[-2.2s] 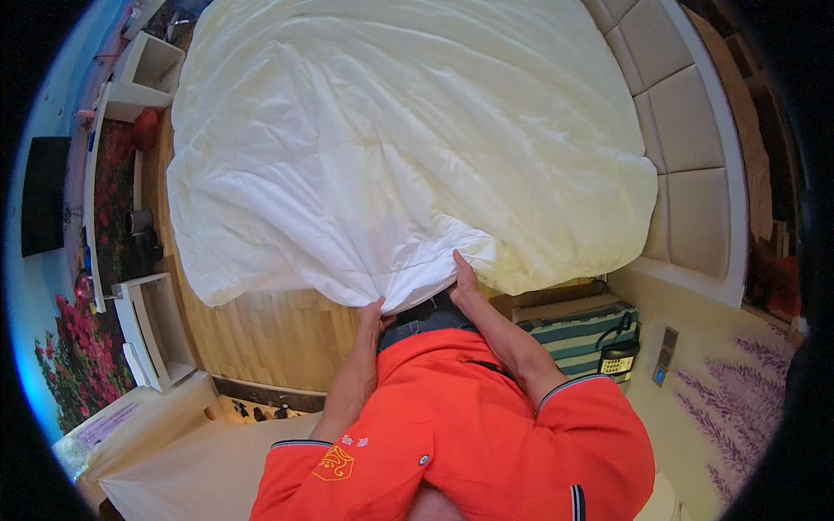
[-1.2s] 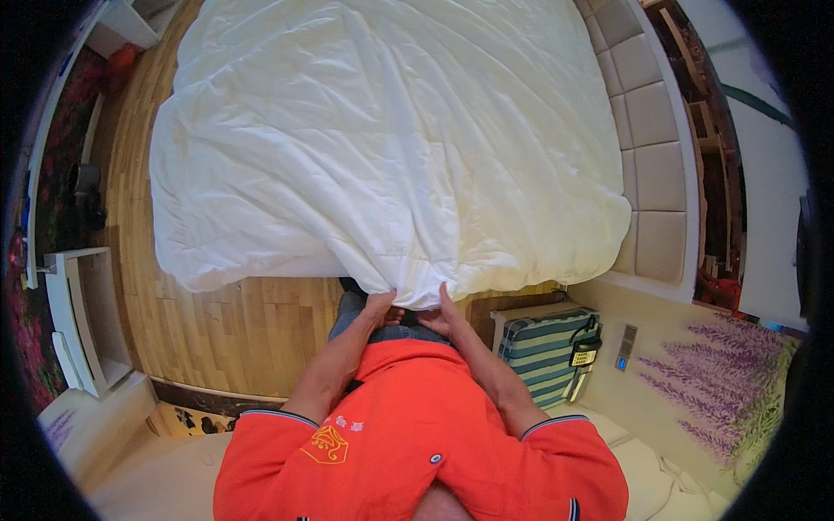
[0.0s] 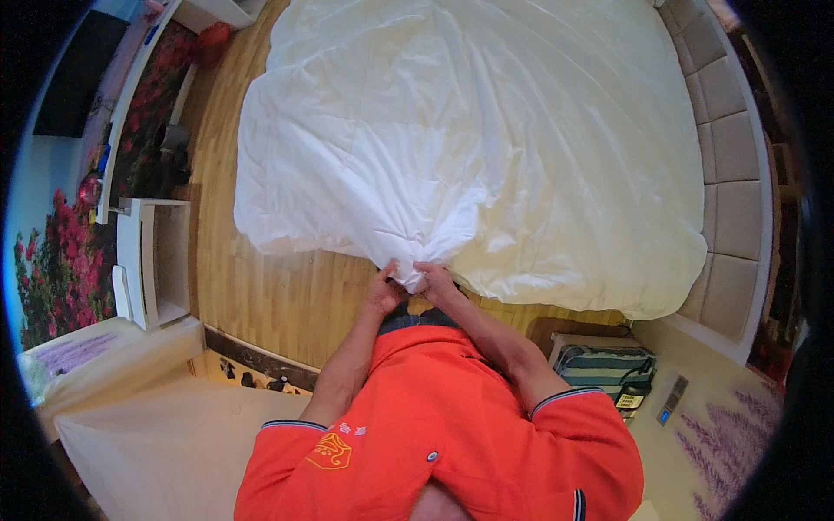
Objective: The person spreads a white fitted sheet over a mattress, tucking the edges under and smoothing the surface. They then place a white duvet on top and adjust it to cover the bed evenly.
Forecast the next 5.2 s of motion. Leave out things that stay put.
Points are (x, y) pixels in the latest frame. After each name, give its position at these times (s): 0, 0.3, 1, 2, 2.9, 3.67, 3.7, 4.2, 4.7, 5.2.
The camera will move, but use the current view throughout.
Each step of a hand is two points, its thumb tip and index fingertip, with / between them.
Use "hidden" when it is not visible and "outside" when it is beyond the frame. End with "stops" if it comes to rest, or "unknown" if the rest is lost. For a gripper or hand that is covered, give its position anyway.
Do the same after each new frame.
white duvet: (467, 128) (441, 112) (442, 108) (438, 110) (360, 117) (349, 128) (346, 125) (305, 109) (277, 101) (327, 90)
left hand: (388, 260)/(404, 263) (372, 245)/(379, 246) (337, 271)/(348, 275) (313, 260)/(319, 264) (283, 235)/(295, 242) (295, 260)/(299, 258) (295, 263)/(298, 260) (267, 231)/(282, 233) (228, 229)/(244, 232) (213, 248)/(216, 249)
right hand: (416, 261)/(409, 261) (422, 248)/(408, 248) (366, 275)/(366, 276) (348, 258)/(336, 259) (316, 265)/(310, 261) (286, 264)/(288, 264) (285, 265)/(286, 265) (290, 258)/(284, 247) (250, 236)/(245, 231) (230, 233)/(230, 238)

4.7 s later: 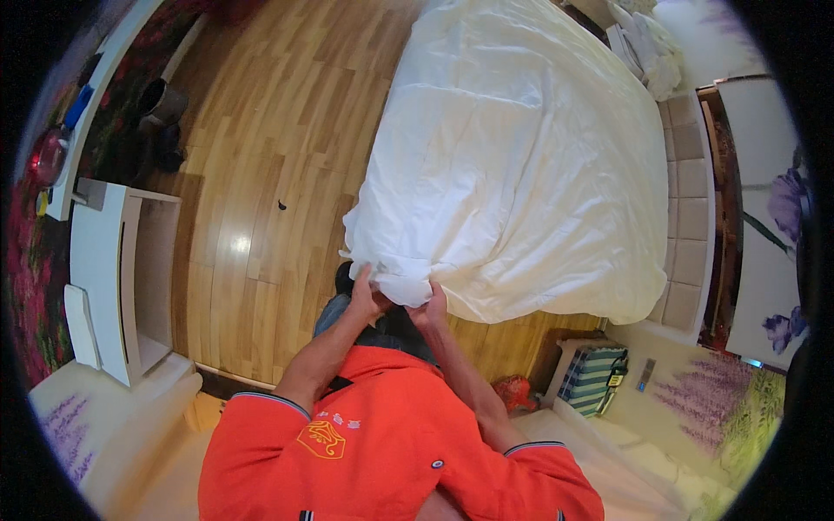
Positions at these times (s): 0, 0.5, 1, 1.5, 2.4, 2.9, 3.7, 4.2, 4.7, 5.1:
white duvet: (511, 141) (522, 142) (542, 149) (527, 163) (549, 155) (527, 88) (515, 70) (533, 90) (533, 83) (549, 56)
left hand: (372, 262)/(387, 266) (297, 281)/(296, 281) (322, 279)/(319, 276) (325, 314)/(321, 305) (352, 285)/(352, 282) (383, 183)/(383, 184) (377, 142)/(377, 159) (377, 117)/(379, 121) (383, 81)/(380, 92) (409, 47)/(408, 53)
right hand: (431, 276)/(417, 270) (379, 269)/(367, 274) (350, 254)/(342, 252) (338, 296)/(341, 293) (354, 256)/(368, 250) (348, 272)/(348, 272) (380, 164)/(378, 162) (397, 114)/(407, 114) (379, 90)/(385, 93) (400, 65)/(414, 71)

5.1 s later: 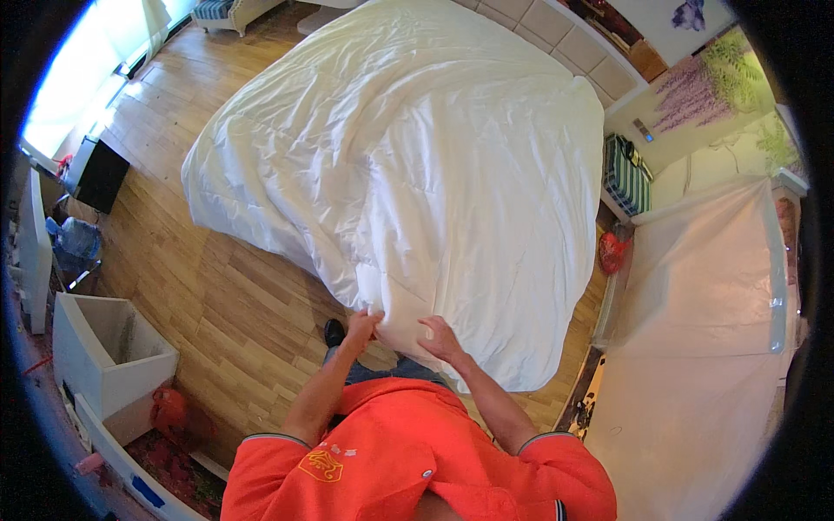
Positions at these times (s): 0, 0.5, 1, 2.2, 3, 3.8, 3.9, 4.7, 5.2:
white duvet: (427, 150) (393, 148) (406, 152) (367, 152) (384, 153) (354, 96) (356, 97) (334, 97) (321, 101)
left hand: (381, 312)/(383, 311) (334, 294)/(348, 300) (323, 291)/(320, 291) (276, 272)/(282, 285) (236, 232)/(245, 239) (211, 213)/(220, 218) (209, 215)/(218, 223) (180, 188)/(185, 188) (175, 199)/(191, 209)
right hand: (420, 338)/(425, 322) (376, 324)/(385, 330) (322, 304)/(325, 284) (294, 282)/(290, 284) (268, 240)/(263, 246) (224, 226)/(221, 233) (222, 220)/(219, 221) (202, 196)/(201, 203) (186, 203)/(183, 204)

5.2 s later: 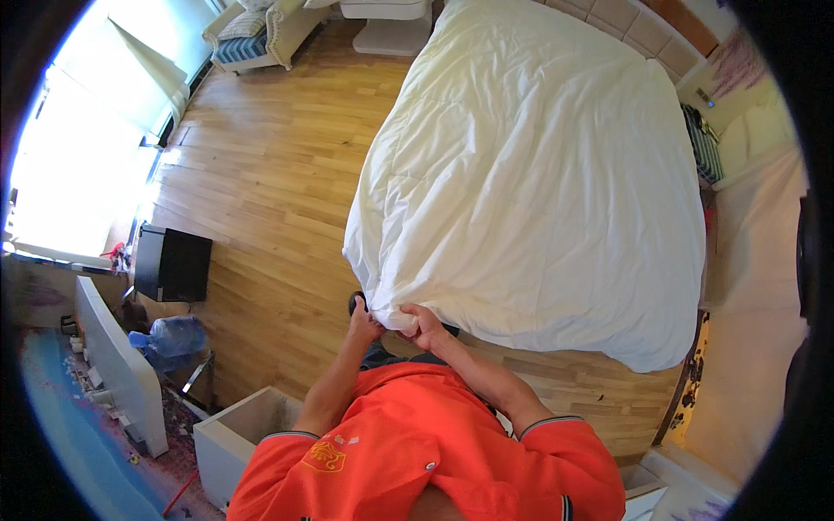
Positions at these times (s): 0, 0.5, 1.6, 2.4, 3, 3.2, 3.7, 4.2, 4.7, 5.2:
white duvet: (532, 163) (482, 144) (494, 138) (483, 105) (501, 128) (511, 126) (502, 100) (481, 76) (486, 74) (518, 91)
left hand: (359, 297)/(384, 301) (377, 270)/(387, 274) (333, 240)/(329, 251) (311, 234)/(312, 236) (339, 186)/(344, 197) (347, 187)/(348, 190) (329, 172)/(325, 173) (348, 144)/(345, 145) (362, 116)/(365, 127) (367, 100)/(368, 105)
right hand: (404, 308)/(395, 307) (403, 293)/(395, 292) (346, 268)/(333, 266) (308, 230)/(324, 238) (311, 228)/(317, 240) (307, 226)/(316, 235) (307, 182)/(311, 184) (318, 129)/(302, 140) (349, 146)/(349, 146) (381, 104)/(372, 102)

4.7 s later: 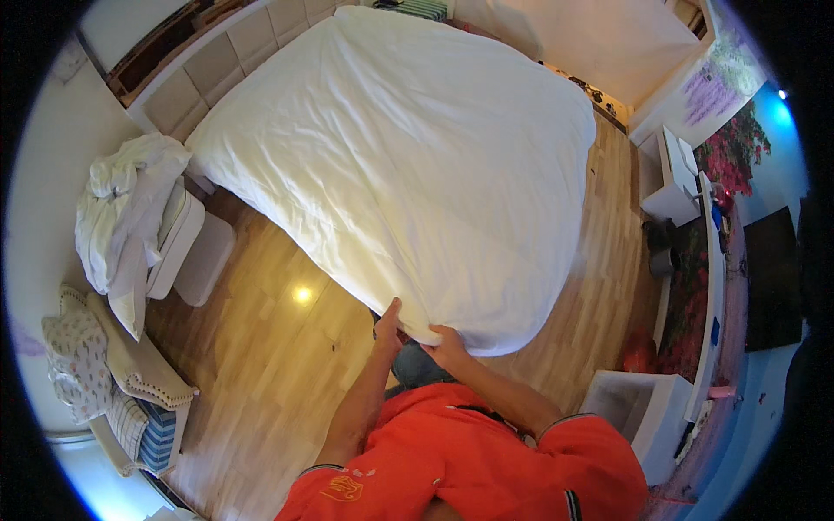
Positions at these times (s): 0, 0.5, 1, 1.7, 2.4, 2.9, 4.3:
white duvet: (410, 150) (425, 134) (420, 125) (387, 114) (376, 107) (318, 101) (313, 97)
left hand: (397, 302)/(405, 303) (370, 292)/(369, 294) (348, 230)/(361, 240) (317, 237)/(323, 250) (282, 214)/(289, 226) (277, 200)/(280, 204) (221, 162)/(231, 166)
right hand: (434, 324)/(427, 325) (404, 273)/(382, 286) (392, 268)/(385, 272) (353, 242)/(349, 240) (320, 220)/(316, 217) (316, 204)/(307, 202) (261, 176)/(263, 175)

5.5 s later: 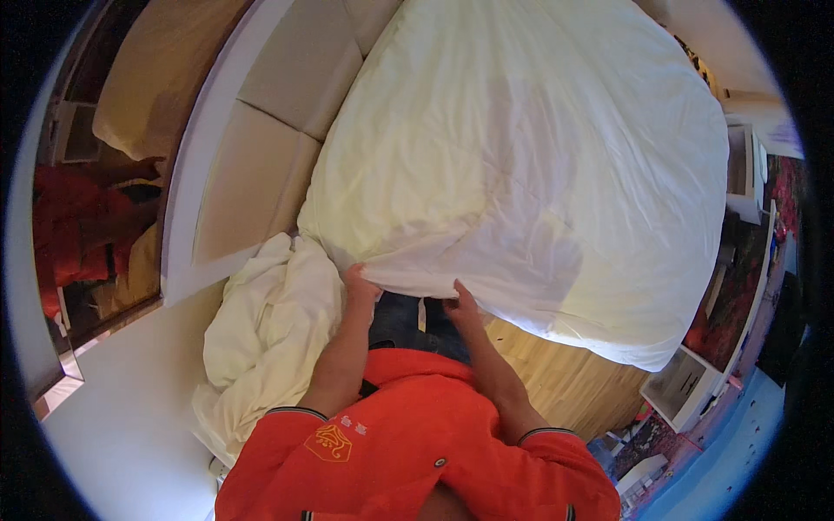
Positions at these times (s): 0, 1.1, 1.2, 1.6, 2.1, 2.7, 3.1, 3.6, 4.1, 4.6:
white duvet: (519, 150) (513, 148) (523, 153) (526, 160) (506, 150) (496, 152) (499, 161) (497, 166) (512, 175) (528, 197)
left hand: (359, 258)/(369, 258) (305, 268)/(314, 268) (301, 261)/(312, 258) (310, 262)/(320, 262) (337, 266)/(334, 275) (376, 243)/(342, 225) (354, 245)/(333, 218) (373, 250)/(368, 222) (432, 278)/(435, 263) (460, 302)/(453, 290)
right hand: (460, 279)/(450, 282) (417, 273)/(406, 273) (433, 273)/(423, 273) (444, 291)/(438, 289) (446, 291)/(441, 288) (409, 280)/(403, 281) (391, 286)/(385, 299) (399, 283)/(404, 262) (420, 291)/(418, 278) (483, 303)/(484, 302)

